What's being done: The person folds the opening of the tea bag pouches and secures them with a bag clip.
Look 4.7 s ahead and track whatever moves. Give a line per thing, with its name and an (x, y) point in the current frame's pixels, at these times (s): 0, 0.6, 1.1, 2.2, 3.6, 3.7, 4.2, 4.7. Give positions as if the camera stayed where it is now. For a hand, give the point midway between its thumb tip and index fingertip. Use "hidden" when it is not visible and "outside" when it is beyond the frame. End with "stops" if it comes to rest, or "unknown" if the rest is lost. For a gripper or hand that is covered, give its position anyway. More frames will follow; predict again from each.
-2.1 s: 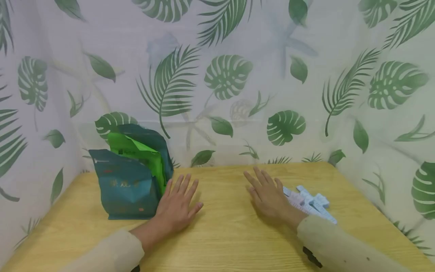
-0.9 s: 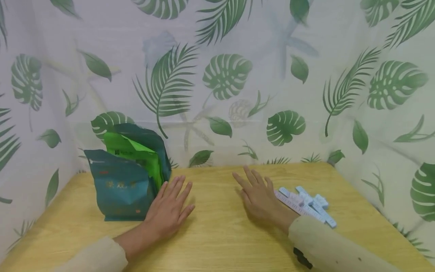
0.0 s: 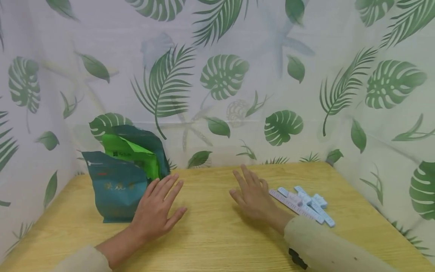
left hand: (193, 189) (187, 189) (183, 191) (166, 185) (136, 182) (134, 182) (119, 183) (120, 194)
right hand: (238, 176) (227, 178) (219, 180) (195, 186) (168, 195) (166, 195) (160, 198) (162, 203)

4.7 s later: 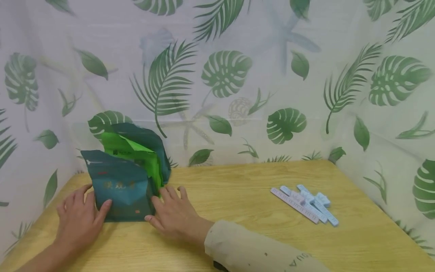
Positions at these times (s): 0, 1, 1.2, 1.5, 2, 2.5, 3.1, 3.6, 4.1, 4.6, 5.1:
dark teal tea pouch: (120, 187) (125, 190) (126, 191) (131, 190) (137, 189) (144, 190) (155, 189) (166, 187) (178, 185) (190, 182) (201, 180)
left hand: (120, 194) (129, 204) (130, 204) (133, 204) (138, 203) (144, 205) (153, 203) (163, 198) (172, 196) (182, 197) (192, 195)
right hand: (163, 202) (167, 208) (169, 208) (172, 208) (179, 207) (186, 205) (193, 204) (203, 202) (212, 202) (222, 198) (231, 197)

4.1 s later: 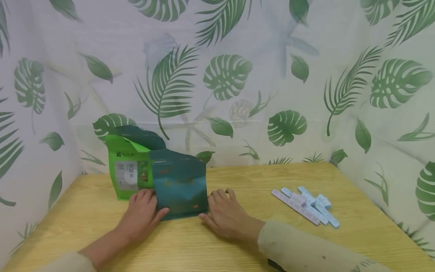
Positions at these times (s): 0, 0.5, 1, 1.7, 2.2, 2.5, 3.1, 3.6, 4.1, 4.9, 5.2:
dark teal tea pouch: (179, 185) (191, 183) (202, 181) (213, 180) (215, 178) stops
left hand: (174, 197) (184, 198) (193, 196) (200, 196) (203, 193) (204, 194) (204, 194) (204, 193) (203, 182) (209, 142) (217, 141)
right hand: (213, 203) (224, 199) (232, 198) (241, 199) (243, 196) (244, 197) (244, 197) (244, 197) (246, 190) (249, 149) (248, 141)

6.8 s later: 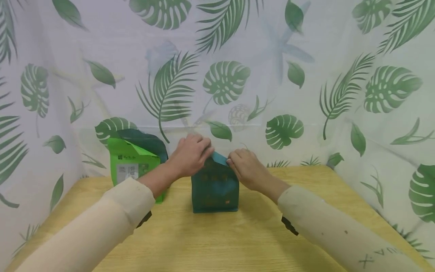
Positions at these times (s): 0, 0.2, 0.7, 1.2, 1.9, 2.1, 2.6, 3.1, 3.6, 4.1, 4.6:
pink bag clip: (282, 199) (282, 199) (282, 199) (282, 199) (282, 199) (282, 199) (291, 206) (288, 205) (286, 203) (278, 189) (270, 176)
right hand: (234, 160) (236, 162) (236, 162) (259, 156) (291, 190) (296, 196) (292, 196) (292, 196) (290, 195) (280, 183) (275, 172)

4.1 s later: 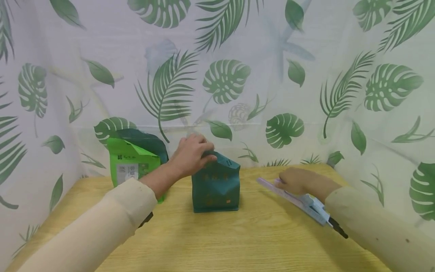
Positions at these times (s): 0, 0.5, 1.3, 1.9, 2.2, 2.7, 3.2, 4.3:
pink bag clip: (281, 191) (271, 178) (263, 168) (257, 168) (256, 168) (250, 169) (246, 168) (229, 160)
right hand: (280, 182) (275, 171) (269, 162) (264, 163) (263, 163) (260, 164) (256, 162) (239, 155)

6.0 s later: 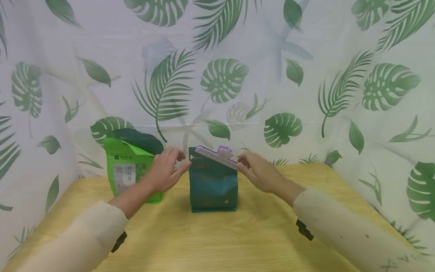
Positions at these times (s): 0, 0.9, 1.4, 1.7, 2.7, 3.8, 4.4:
dark teal tea pouch: (213, 181) (213, 181) (214, 181) (214, 180) (215, 174) (215, 168) (214, 164)
pink bag clip: (219, 156) (219, 156) (220, 156) (220, 156) (221, 151) (221, 145) (219, 142)
left hand: (197, 159) (201, 179) (203, 192) (203, 192) (205, 189) (204, 183) (203, 180)
right hand: (242, 161) (242, 189) (243, 196) (243, 195) (243, 189) (242, 182) (241, 179)

